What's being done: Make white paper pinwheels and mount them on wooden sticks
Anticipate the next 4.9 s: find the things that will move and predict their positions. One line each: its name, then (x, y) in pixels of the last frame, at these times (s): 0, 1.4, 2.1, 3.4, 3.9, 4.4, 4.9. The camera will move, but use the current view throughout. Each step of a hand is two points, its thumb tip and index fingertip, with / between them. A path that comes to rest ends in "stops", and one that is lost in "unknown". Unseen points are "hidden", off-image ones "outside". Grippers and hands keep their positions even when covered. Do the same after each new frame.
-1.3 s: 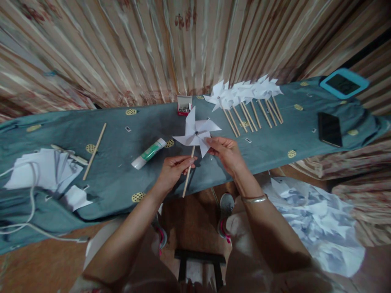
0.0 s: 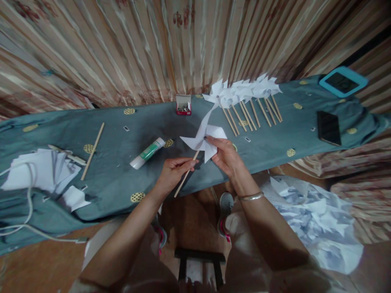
white paper pinwheel: (204, 138) (199, 138) (193, 138) (189, 138) (192, 139) stops
wooden stick: (186, 174) (182, 157) (181, 162) (178, 162) (174, 163) (176, 164) (170, 160)
left hand: (198, 162)/(198, 162) (185, 157)/(188, 158) (186, 159)/(188, 163) (186, 159)/(186, 163) (183, 160)/(184, 163) (185, 159)/(186, 163) (178, 156)/(179, 159)
right hand: (205, 138)/(205, 139) (199, 139)/(200, 138) (191, 139)/(193, 137) (186, 136)/(190, 138) (191, 140)/(194, 139) (190, 139)/(194, 135) (190, 141)/(192, 138)

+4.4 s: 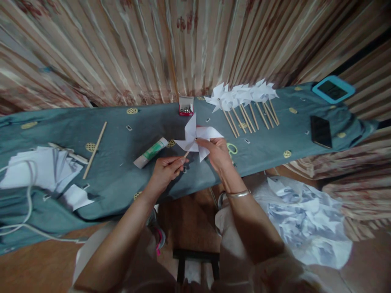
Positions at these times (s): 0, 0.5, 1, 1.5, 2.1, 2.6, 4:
white paper pinwheel: (195, 139) (196, 141) (193, 148) (190, 153) (189, 153) (186, 149) (187, 148)
wooden stick: (180, 163) (174, 159) hidden hidden hidden (182, 137) (182, 137)
left hand: (189, 158)/(189, 163) (182, 156)/(182, 158) (178, 150)/(181, 145) (192, 158)/(190, 155) (191, 156)/(188, 154) (187, 153)/(185, 150) (188, 151)/(186, 149)
right hand: (194, 139)/(198, 135) (194, 141)/(196, 138) (193, 152)/(192, 150) (189, 157)/(188, 151) (189, 158)/(188, 151) (200, 145)/(201, 144) (197, 151)/(199, 152)

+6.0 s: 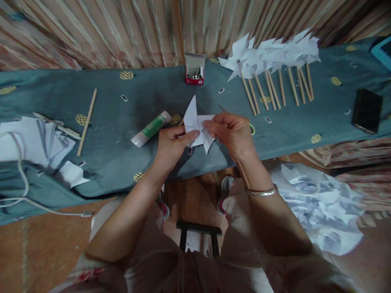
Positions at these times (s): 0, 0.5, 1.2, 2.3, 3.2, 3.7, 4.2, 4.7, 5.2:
left hand: (202, 131)/(198, 132) (201, 131)/(198, 131) (201, 131)/(198, 132) (196, 128)/(193, 124) (197, 128)/(195, 124) (198, 129)/(195, 125) (201, 130)/(198, 127) (200, 130)/(198, 129) (200, 136)/(198, 134)
right hand: (201, 121)/(210, 131) (201, 120)/(212, 131) (200, 123)/(210, 132) (224, 111)/(225, 117) (210, 128)/(211, 131) (204, 132)/(209, 134) (201, 130)/(208, 138) (201, 130)/(206, 138) (213, 137)/(210, 134)

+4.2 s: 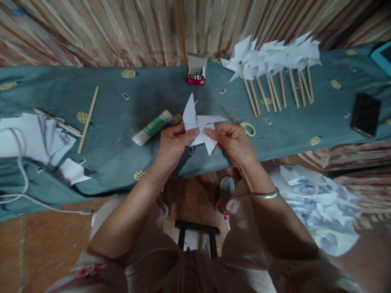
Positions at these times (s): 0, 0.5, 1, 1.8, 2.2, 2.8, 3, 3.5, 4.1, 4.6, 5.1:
white paper pinwheel: (199, 128) (199, 128) (201, 133) (201, 136) (201, 138) (204, 140) (204, 140) (205, 141) (205, 142) (204, 141) (197, 129)
metal thumbtack: hidden hidden hidden hidden (213, 148) (207, 144) (206, 143) hidden hidden hidden hidden
left hand: (202, 130)/(199, 127) (201, 130)/(199, 128) (201, 136)/(199, 134) (201, 138)/(199, 136) (201, 141)/(199, 139) (204, 143)/(201, 146) (206, 144)/(202, 146) (205, 145)/(204, 147) (203, 147)/(199, 151) (202, 145)/(197, 153) (197, 132)/(196, 130)
right hand: (203, 130)/(209, 138) (203, 130)/(207, 138) (214, 137)/(211, 134) (212, 147)/(204, 139) (217, 148)/(208, 140) (211, 148)/(205, 148) (210, 146)/(206, 149) (210, 145)/(208, 148) (211, 145)/(207, 147) (208, 144)/(206, 145) (224, 131)/(238, 114)

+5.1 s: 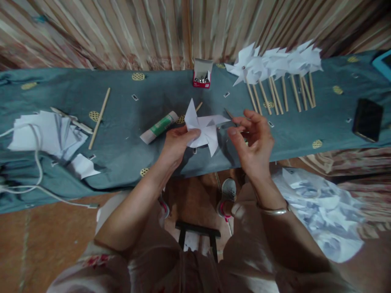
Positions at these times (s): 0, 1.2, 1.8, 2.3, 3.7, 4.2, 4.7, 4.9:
white paper pinwheel: (202, 129) (205, 133) (206, 135) (188, 121) (201, 128) stops
metal thumbtack: hidden hidden hidden (220, 127) hidden (205, 133) stops
left hand: (202, 131)/(201, 130) (204, 135)/(203, 138) (205, 137)/(203, 138) (189, 123)/(187, 122) (203, 130)/(201, 132) (208, 131)/(203, 132) stops
right hand: (228, 131)/(241, 115) (205, 134)/(214, 126) (205, 138)/(213, 126) (233, 118)/(232, 118) (208, 137)/(207, 138) (205, 135)/(207, 135) stops

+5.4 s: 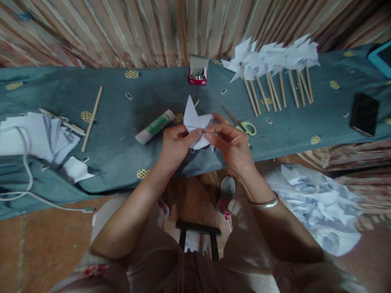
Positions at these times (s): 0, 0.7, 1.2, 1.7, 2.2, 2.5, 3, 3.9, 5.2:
white paper pinwheel: (200, 127) (200, 127) (205, 131) (205, 132) (206, 132) (206, 132) (206, 134) (208, 135) (206, 140)
left hand: (206, 130)/(201, 132) (209, 132)/(202, 129) (208, 132)/(204, 130) (208, 133)/(204, 135) (210, 134)/(204, 131) (209, 134)/(204, 132) (208, 137)/(202, 133) (212, 137)/(205, 131) (211, 138)/(203, 138)
right hand: (203, 135)/(205, 133) (204, 134)/(205, 133) (210, 131)/(211, 134) (203, 137)/(210, 135) (205, 135)/(211, 135) (207, 135)/(210, 134) (205, 137)/(208, 136) (206, 138)/(209, 139) (203, 144)/(205, 140)

